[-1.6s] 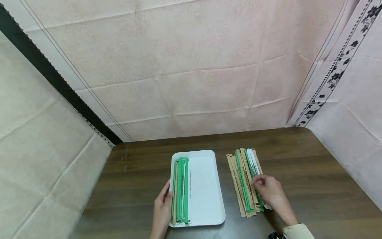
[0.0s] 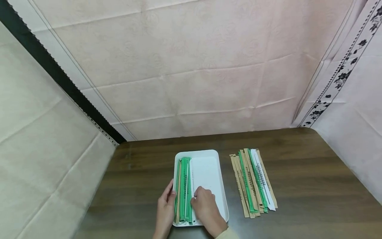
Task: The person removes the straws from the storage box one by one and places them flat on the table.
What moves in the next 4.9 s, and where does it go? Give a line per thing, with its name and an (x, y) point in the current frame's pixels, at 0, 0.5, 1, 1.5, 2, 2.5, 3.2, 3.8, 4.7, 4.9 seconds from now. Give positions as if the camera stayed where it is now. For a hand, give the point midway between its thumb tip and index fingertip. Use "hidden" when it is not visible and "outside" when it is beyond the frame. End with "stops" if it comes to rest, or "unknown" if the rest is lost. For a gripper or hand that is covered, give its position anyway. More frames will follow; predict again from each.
white paper-wrapped straw: (192, 188) (203, 184) (233, 175) (253, 175) (255, 177) stops
green paper-wrapped straw: (189, 189) (189, 189) (189, 189) (189, 189) (189, 189) (189, 189) (189, 189) (190, 190) (212, 185) (223, 179)
right hand: (193, 198) (202, 191) (232, 182) (255, 183) (259, 183) (230, 184) (190, 199) (188, 198) (211, 191) (222, 186)

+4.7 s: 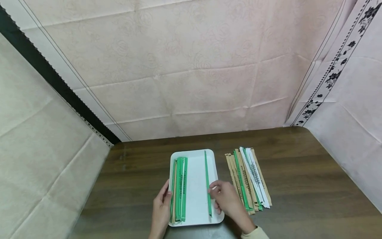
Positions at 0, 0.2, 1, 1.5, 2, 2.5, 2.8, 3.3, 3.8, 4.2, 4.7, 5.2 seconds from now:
green paper-wrapped straw: (208, 184) (219, 178) (243, 177) stops
right hand: (207, 191) (218, 185) (243, 183) (247, 181) (234, 177) (202, 188) (188, 194) (183, 197) (184, 198) (182, 197) (184, 195) (178, 194)

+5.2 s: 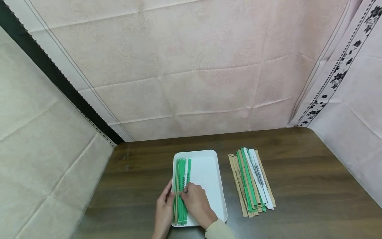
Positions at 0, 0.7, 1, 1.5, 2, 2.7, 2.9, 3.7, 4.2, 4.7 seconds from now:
green paper-wrapped straw: (182, 191) (183, 191) (188, 191) (214, 181) (239, 181) (243, 180) stops
right hand: (181, 194) (182, 194) (189, 192) (213, 183) (239, 182) (233, 180) (219, 183) (185, 198) (186, 198) (195, 196)

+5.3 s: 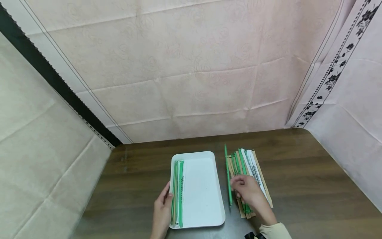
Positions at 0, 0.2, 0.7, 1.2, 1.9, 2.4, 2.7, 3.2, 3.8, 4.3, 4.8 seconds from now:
green paper-wrapped straw: (228, 175) (237, 179) (239, 180) (239, 181) (239, 181) (239, 181) (239, 181) (239, 181) hidden hidden hidden
green paper-wrapped straw: (181, 193) (181, 193) (181, 193) (181, 193) (181, 193) (181, 192) (183, 191) (204, 181) (239, 175) (243, 178) (243, 179)
right hand: (229, 184) (239, 186) (242, 185) (225, 181) (184, 201) (179, 204) (183, 202) (203, 193) (239, 184) (244, 183) (239, 179)

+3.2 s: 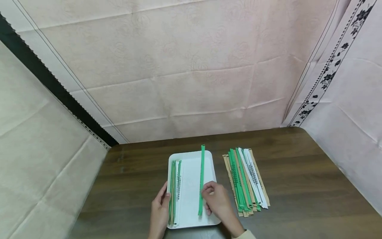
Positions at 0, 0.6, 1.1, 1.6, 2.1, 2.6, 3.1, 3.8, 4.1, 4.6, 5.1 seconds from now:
green paper-wrapped straw: (202, 181) (237, 174) (240, 177) stops
white paper-wrapped straw: (177, 192) (177, 192) (177, 192) (177, 192) (177, 192) (177, 192) (177, 192) (177, 191) (178, 191) (179, 191) (198, 182)
right hand: (200, 192) (236, 183) (241, 182) (236, 178) (194, 193) (177, 196) (176, 197) (177, 198) (179, 195) (180, 198) (198, 182)

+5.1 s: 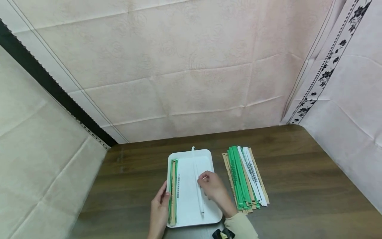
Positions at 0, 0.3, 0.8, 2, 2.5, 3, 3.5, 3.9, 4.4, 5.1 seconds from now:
white paper-wrapped straw: (198, 181) (215, 174) (244, 173) stops
brown paper-wrapped straw: (173, 192) (173, 192) (173, 192) (173, 192) (173, 192) (173, 192) (174, 191) (176, 190) (186, 187) (226, 175)
green paper-wrapped straw: (176, 191) (176, 191) (176, 191) (176, 191) (176, 191) (176, 191) (176, 191) (177, 190) (186, 188) (186, 188)
right hand: (197, 181) (214, 175) (243, 173) (241, 169) (202, 183) (175, 199) (174, 199) (177, 199) (185, 193) (226, 180)

